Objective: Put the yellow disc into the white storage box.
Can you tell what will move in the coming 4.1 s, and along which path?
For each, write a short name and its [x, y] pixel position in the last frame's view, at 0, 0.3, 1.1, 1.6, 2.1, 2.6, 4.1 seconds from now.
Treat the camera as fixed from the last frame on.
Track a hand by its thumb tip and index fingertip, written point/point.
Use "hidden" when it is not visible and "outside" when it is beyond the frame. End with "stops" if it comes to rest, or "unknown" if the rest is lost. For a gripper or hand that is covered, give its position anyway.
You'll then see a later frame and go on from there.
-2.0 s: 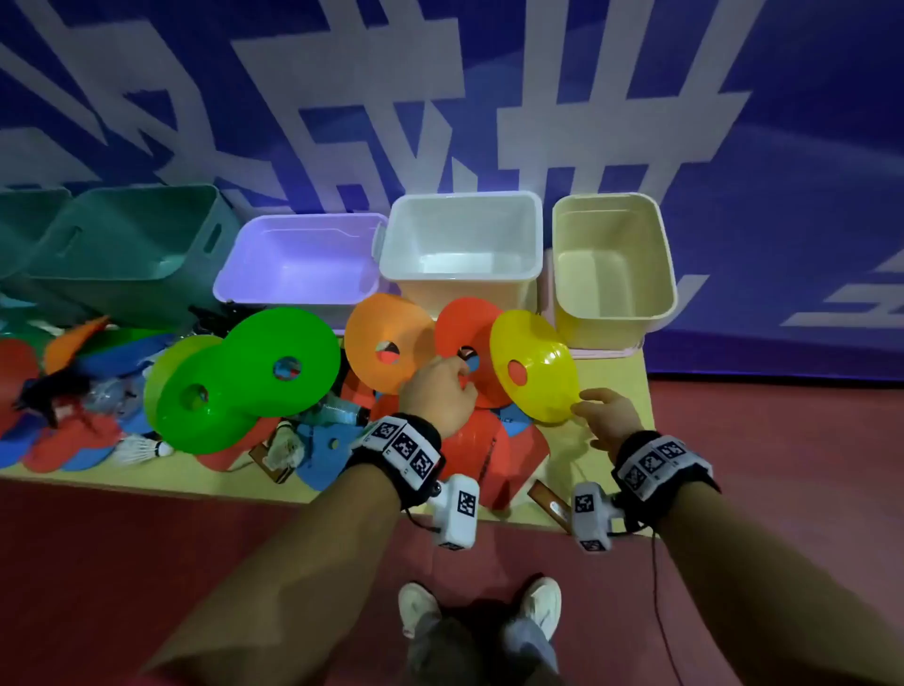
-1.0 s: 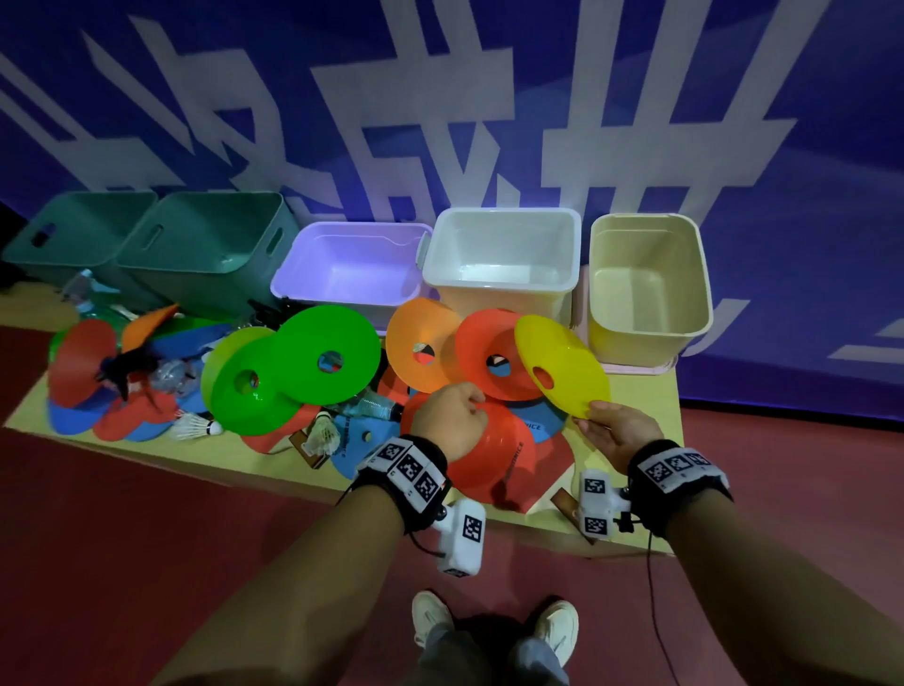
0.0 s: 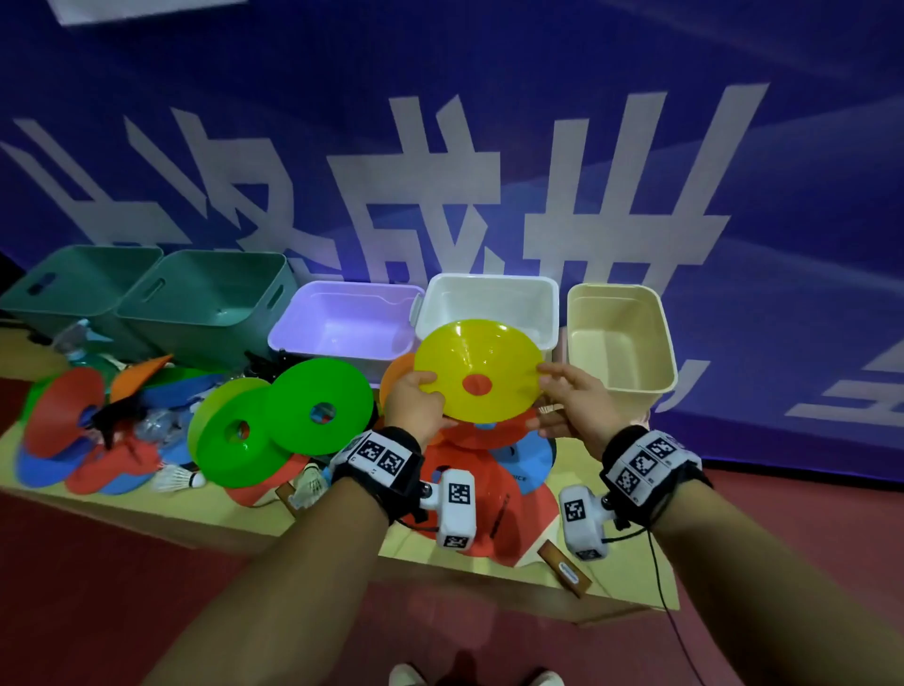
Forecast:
yellow saucer cone disc: [479, 371] [459, 381] [454, 388] [472, 378] [469, 352] [465, 318] [453, 320]
flat blue disc: [527, 460] [527, 460] [522, 441] [551, 413] [561, 367] [528, 297] [505, 294]
left hand: [437, 398]/[438, 375] [423, 411]/[420, 388] [417, 416]/[415, 396] [435, 406]/[433, 382] [427, 376]/[425, 347] [418, 329]/[418, 308] [466, 333]/[466, 336]
right hand: [540, 380]/[537, 374] [548, 446]/[556, 437] [544, 456]/[544, 451] [569, 420]/[563, 416] [581, 359]/[573, 356] [574, 297]/[565, 285] [545, 307]/[534, 301]

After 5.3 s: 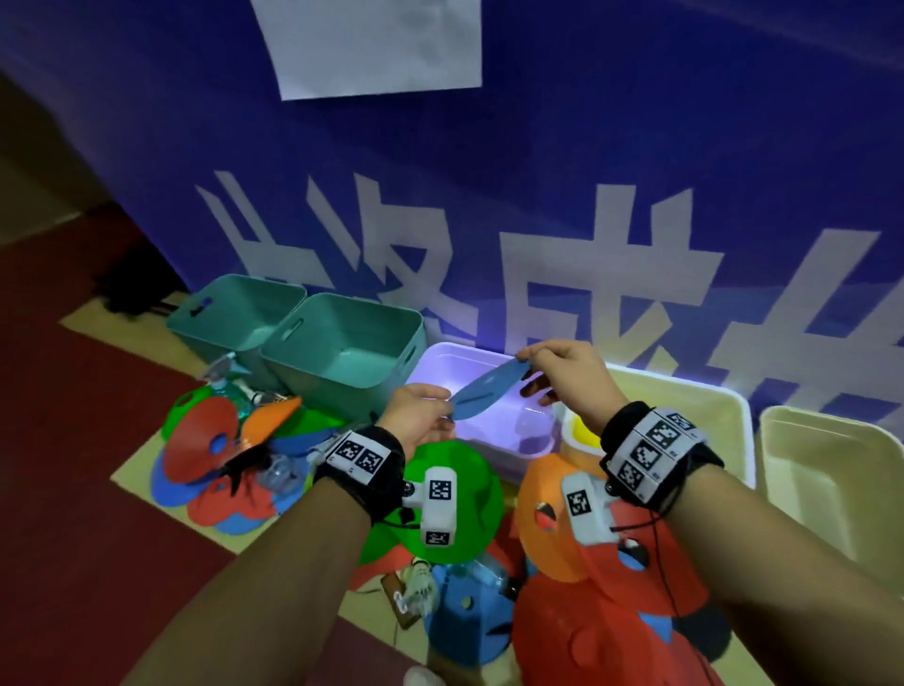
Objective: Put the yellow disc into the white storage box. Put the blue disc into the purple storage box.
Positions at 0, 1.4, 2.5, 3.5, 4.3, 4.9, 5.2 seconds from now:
flat blue disc: [487, 388] [476, 411] [490, 422] stops
red saucer cone disc: [643, 559] [643, 559] [643, 559] [643, 559] [636, 543] [664, 547] [680, 586]
left hand: [450, 411]/[449, 400] [456, 405]/[455, 408] [459, 391]/[467, 389] [617, 602]/[632, 598] [535, 612]/[548, 603] [613, 595]/[595, 560] [656, 596]/[641, 559]
right hand: [534, 357]/[517, 363] [498, 412]/[503, 419] [496, 382]/[496, 375] [754, 640]/[748, 622] [654, 619]/[650, 586] [711, 615]/[699, 604] [755, 678]/[732, 671]

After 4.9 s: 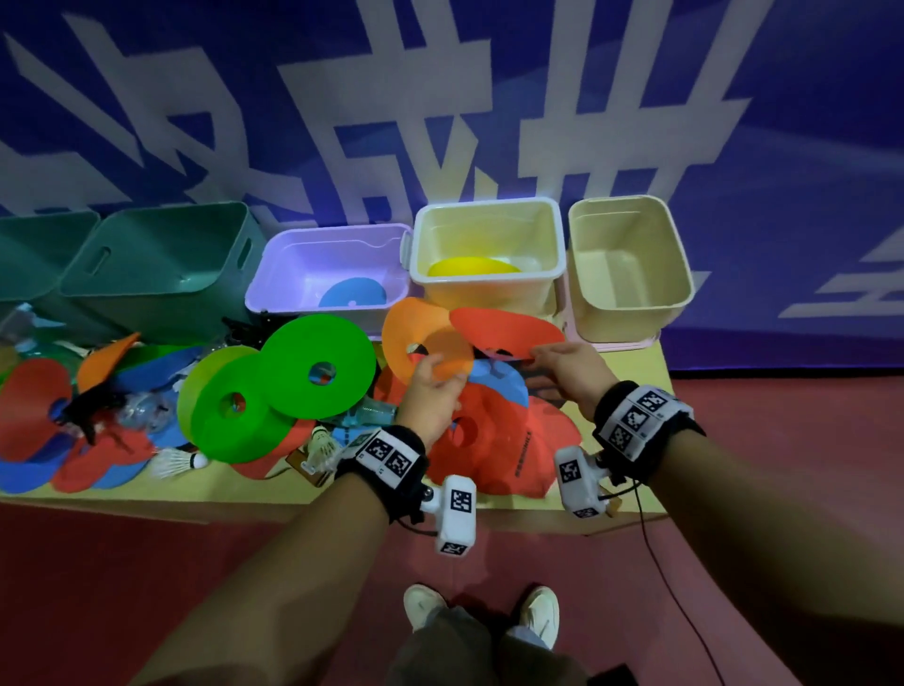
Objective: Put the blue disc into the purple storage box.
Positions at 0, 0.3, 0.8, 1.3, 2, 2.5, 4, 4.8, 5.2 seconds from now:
red saucer cone disc: [506, 332] [518, 352] [465, 368] [463, 385] [465, 388] [465, 386] [457, 248] [465, 249] [467, 265]
flat red disc with black lettering: [531, 448] [531, 448] [531, 448] [522, 449] [516, 455] [520, 446] [550, 249] [548, 222] [519, 216]
left hand: [461, 370]/[447, 355] [489, 355]/[479, 338] [431, 400]/[423, 376] [428, 416]/[421, 391] [442, 430]/[426, 404] [440, 430]/[424, 404] [417, 267]/[416, 255] [454, 252]/[457, 252] [449, 252]/[453, 246]
right hand: [536, 359]/[530, 358] [564, 382]/[551, 386] [555, 433]/[552, 435] [539, 425]/[534, 427] [529, 434]/[533, 412] [532, 421]/[532, 426] [578, 217]/[579, 190] [566, 197]/[557, 190] [531, 189]/[523, 184]

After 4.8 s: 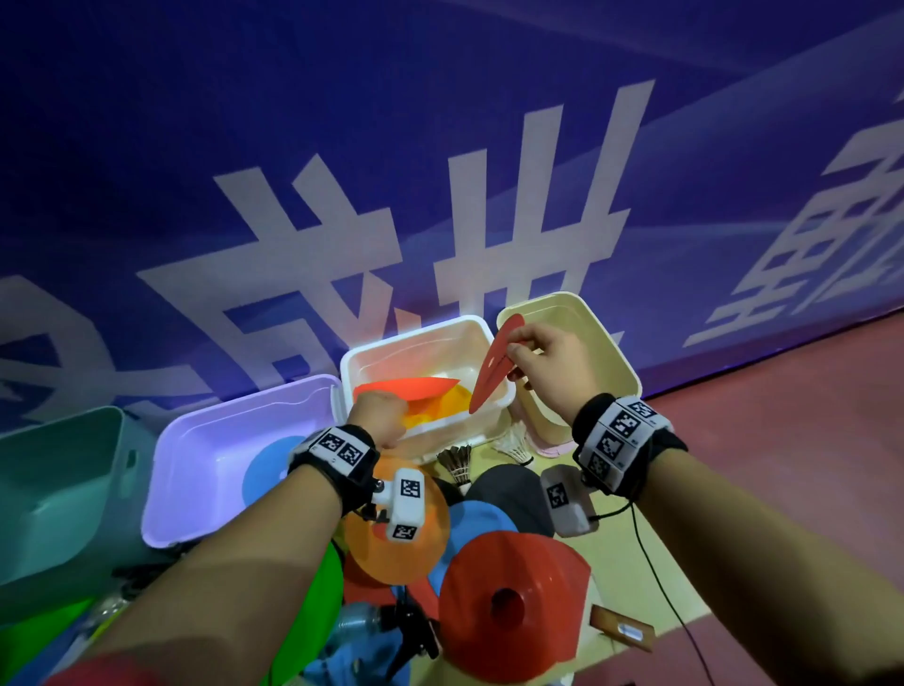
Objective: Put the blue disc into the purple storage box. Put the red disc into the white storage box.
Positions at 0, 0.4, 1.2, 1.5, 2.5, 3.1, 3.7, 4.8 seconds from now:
red saucer cone disc: [405, 389] [417, 404] stops
flat red disc with black lettering: [496, 362] [463, 363] [258, 444] [272, 448] [289, 466] stops
red saucer cone disc: [507, 605] [507, 605] [507, 605] [507, 605] [507, 605] [507, 605] [507, 605] [471, 582]
left hand: [401, 409]/[405, 408] [397, 414]/[398, 404] [199, 490]/[202, 473] [188, 494]/[195, 481] [193, 503]/[205, 487] [366, 510]/[377, 496] [499, 575]/[510, 571] [499, 553]/[452, 546]
right hand: [516, 347]/[505, 344] [478, 348]/[467, 343] [297, 436]/[269, 428] [299, 448]/[270, 440] [289, 466]/[277, 455] [415, 456]/[404, 444] [573, 517]/[557, 509] [568, 540]/[554, 532]

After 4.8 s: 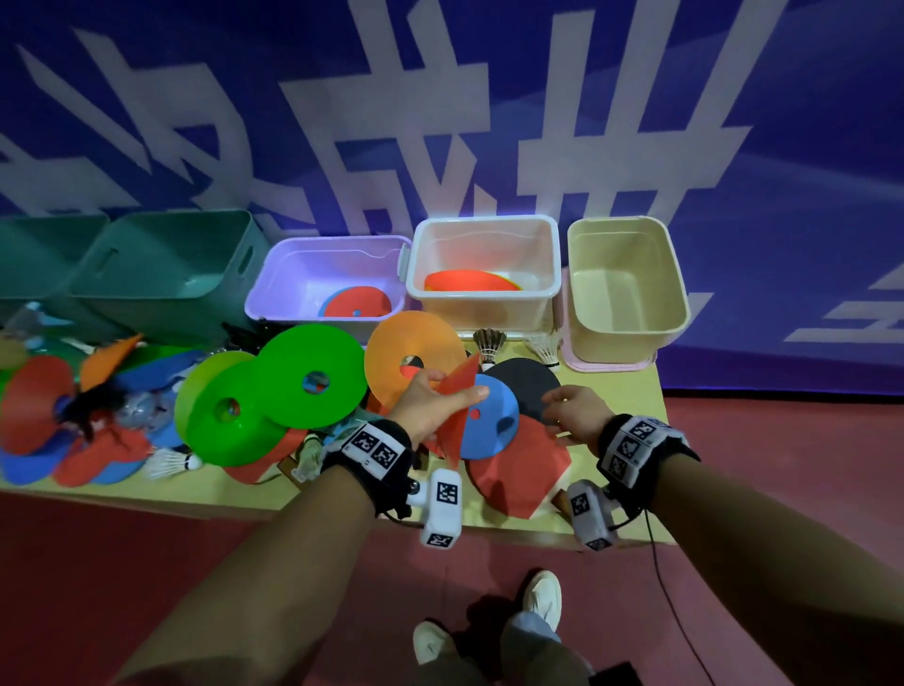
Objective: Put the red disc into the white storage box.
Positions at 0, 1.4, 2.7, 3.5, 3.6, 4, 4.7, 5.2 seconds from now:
red saucer cone disc: [456, 409] [479, 399] [459, 245] [472, 282] [471, 283] [471, 283] [471, 283] hidden
red table tennis racket: [520, 468] [525, 464] [546, 207] [546, 208] [544, 213] [483, 223] [39, 365] outside
left hand: [482, 383]/[450, 376] [429, 415]/[438, 395] [417, 260]/[422, 246] [466, 278]/[465, 281] [467, 280]/[465, 283] [430, 272]/[430, 262] outside outside
right hand: [553, 419]/[543, 407] [567, 478]/[590, 486] [590, 261]/[596, 272] [582, 245]/[592, 261] [577, 253]/[587, 268] [520, 257]/[533, 269] [81, 396]/[104, 387] outside

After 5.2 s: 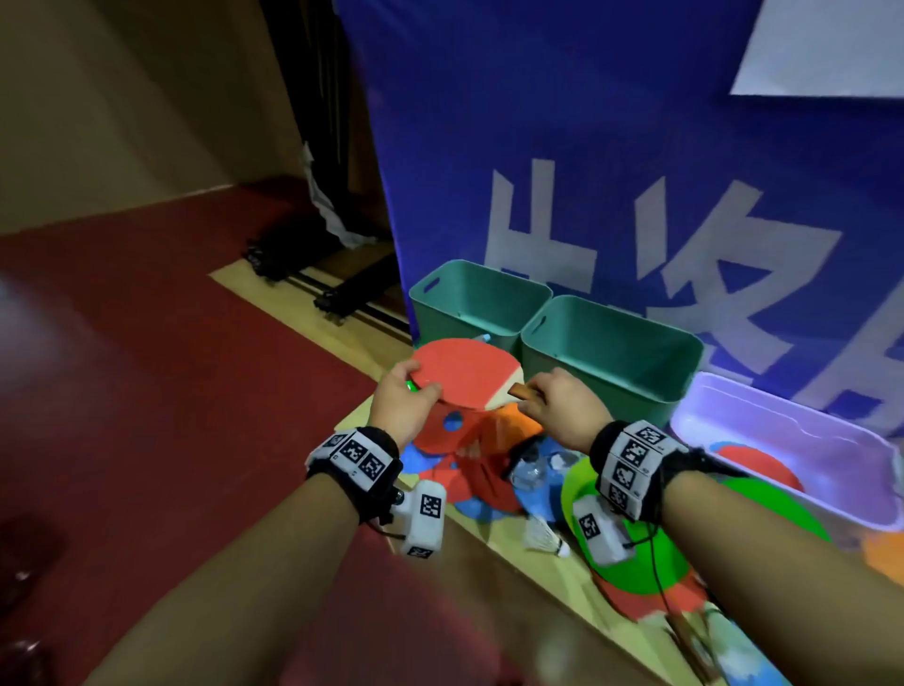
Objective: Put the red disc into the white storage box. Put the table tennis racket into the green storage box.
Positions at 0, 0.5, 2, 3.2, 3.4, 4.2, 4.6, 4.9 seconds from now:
red table tennis racket: [468, 373] [464, 323] [482, 345] [477, 355] [478, 354] [473, 335] [473, 335] hidden
left hand: [441, 384]/[424, 365] [441, 316]/[426, 305] [445, 313]/[451, 309] [450, 310]/[451, 311] [451, 307]/[455, 307] [492, 302]/[502, 297] [638, 406]/[649, 399] [709, 467]/[726, 466]
right hand: [517, 405]/[532, 404] [501, 317]/[512, 316] [490, 320]/[492, 320] [471, 322]/[478, 332] [471, 312]/[480, 325] [524, 293]/[525, 288] [698, 423]/[702, 409] [810, 531]/[813, 519]

